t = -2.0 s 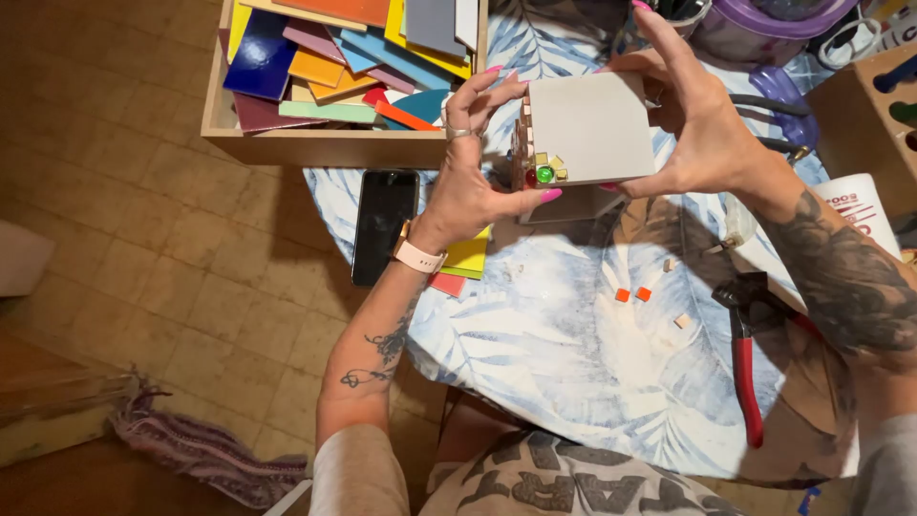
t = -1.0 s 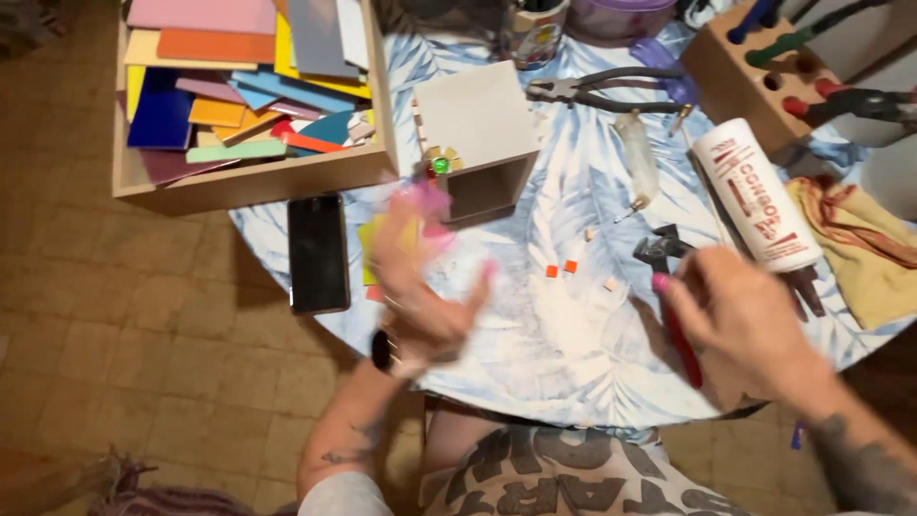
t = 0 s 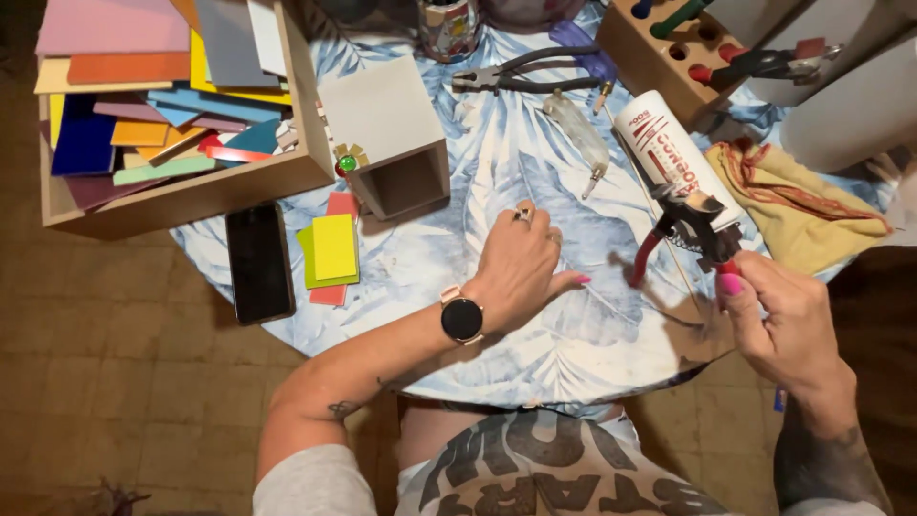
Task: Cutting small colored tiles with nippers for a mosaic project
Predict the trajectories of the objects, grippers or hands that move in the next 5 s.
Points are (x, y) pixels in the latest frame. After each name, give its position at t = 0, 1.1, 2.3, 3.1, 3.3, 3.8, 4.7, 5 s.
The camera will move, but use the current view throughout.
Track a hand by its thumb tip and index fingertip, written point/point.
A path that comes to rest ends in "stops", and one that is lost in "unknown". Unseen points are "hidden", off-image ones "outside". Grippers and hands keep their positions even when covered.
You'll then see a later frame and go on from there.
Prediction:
red-handled tile nippers: (692, 234) (598, 158) (635, 164) (634, 169) (612, 174) (569, 204) (563, 210) (562, 209)
small orange tile piece: hidden hidden (538, 205) (556, 213) (541, 207) (500, 191) stops
left hand: (593, 282)/(539, 254) (510, 224)/(512, 238) (527, 191)/(538, 175) (552, 205)/(553, 235) (542, 210)/(545, 235) (481, 187)/(473, 233) (491, 195)/(489, 221) (488, 194)/(486, 218)
right hand: (731, 279)/(731, 304) (571, 198)/(563, 210) (562, 221)/(588, 190) (561, 217)/(585, 185) (561, 214)/(575, 190) (598, 231)/(573, 196) (589, 243)/(560, 196) (586, 246)/(559, 193)

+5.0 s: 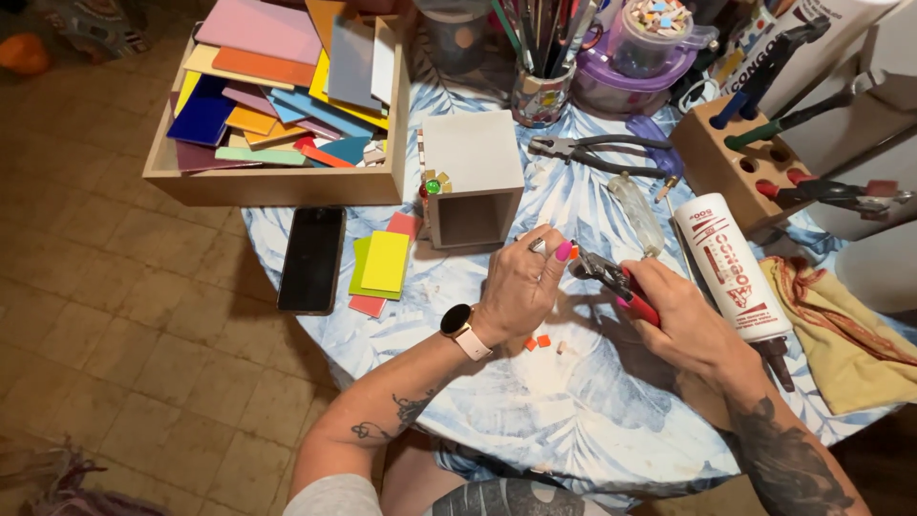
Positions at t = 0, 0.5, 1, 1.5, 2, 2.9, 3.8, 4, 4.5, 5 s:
small orange tile piece: (573, 252) (572, 256) (570, 260) (573, 261) (573, 262) (574, 266) (572, 272) (569, 275) (570, 278) (579, 267)
left hand: (563, 247)/(552, 269) (563, 251)/(551, 275) (565, 255)/(554, 277) (566, 247)/(549, 271) (571, 252)/(554, 269) stops
right hand: (633, 322)/(617, 266) (636, 323)/(620, 275) (633, 324)/(622, 286) (628, 319)/(610, 274) (634, 323)/(613, 267) (627, 324)/(613, 280) (627, 320)/(611, 278) (629, 327)/(610, 275) (628, 327)/(612, 283) (634, 326)/(618, 273)

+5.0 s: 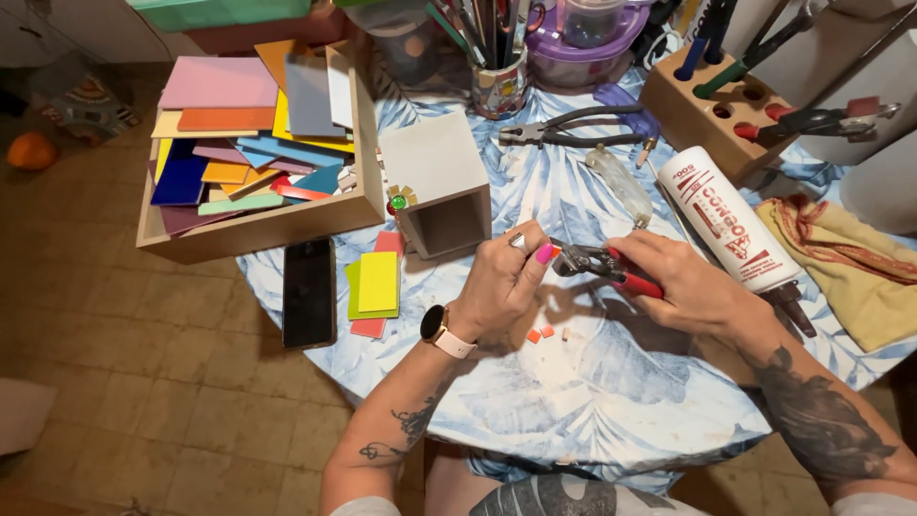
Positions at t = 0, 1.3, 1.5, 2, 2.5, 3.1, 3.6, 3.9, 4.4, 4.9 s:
small orange tile piece: (555, 252) (556, 259) (555, 260) (552, 265) (549, 270) (553, 267) (556, 260) hidden hidden hidden
left hand: (544, 247)/(542, 263) (549, 253)/(543, 268) (548, 252)/(541, 268) (553, 259)/(544, 277) (545, 262)/(530, 275) (548, 261)/(532, 272) (549, 252)/(539, 273) (549, 255)/(536, 273) (551, 259)/(531, 284) (548, 254)/(536, 272)
right hand: (630, 299)/(603, 249) (633, 297)/(609, 256) (630, 298)/(608, 256) (632, 289)/(620, 269) (639, 299)/(597, 253) (637, 298)/(605, 257) (639, 294)/(604, 247) (640, 295)/(605, 247) (645, 297)/(614, 260) (638, 286)/(611, 251)

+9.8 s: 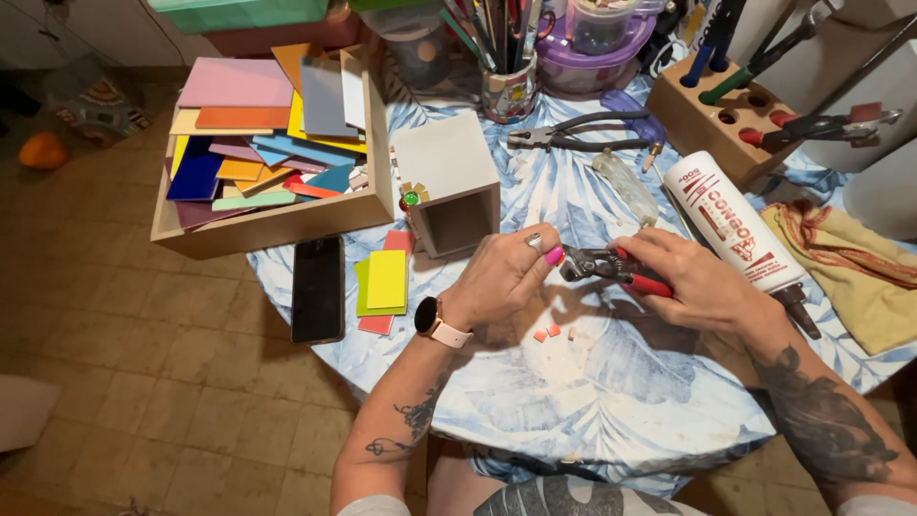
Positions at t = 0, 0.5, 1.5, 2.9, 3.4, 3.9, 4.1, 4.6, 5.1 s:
right hand: (641, 296)/(611, 247) (644, 300)/(613, 252) (628, 285)/(620, 254) (651, 292)/(618, 252) (634, 283)/(615, 248) (648, 293)/(621, 250) (651, 288)/(630, 260) (648, 293)/(614, 246) (646, 294)/(617, 250)

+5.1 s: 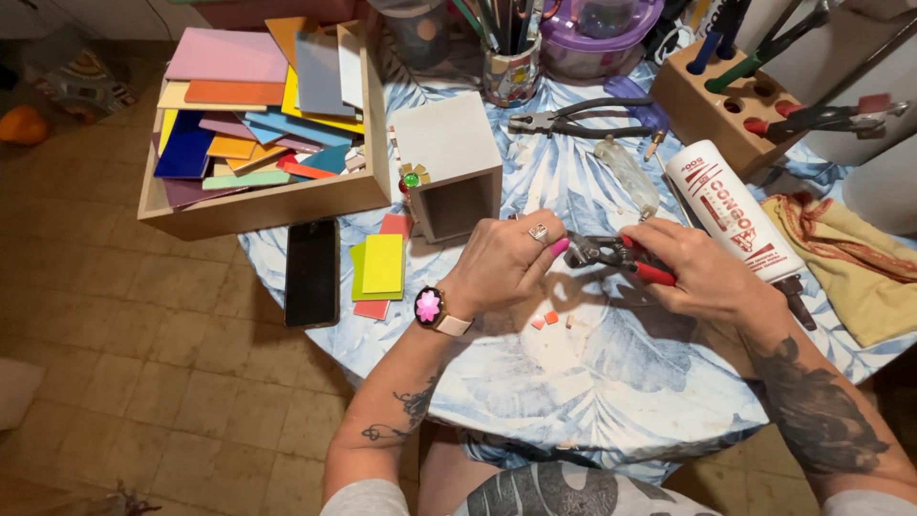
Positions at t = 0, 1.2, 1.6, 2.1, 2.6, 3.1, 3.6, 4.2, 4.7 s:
right hand: (646, 282)/(619, 238) (632, 272)/(615, 233) (632, 272)/(616, 234) (645, 271)/(633, 255) (644, 280)/(616, 231) stops

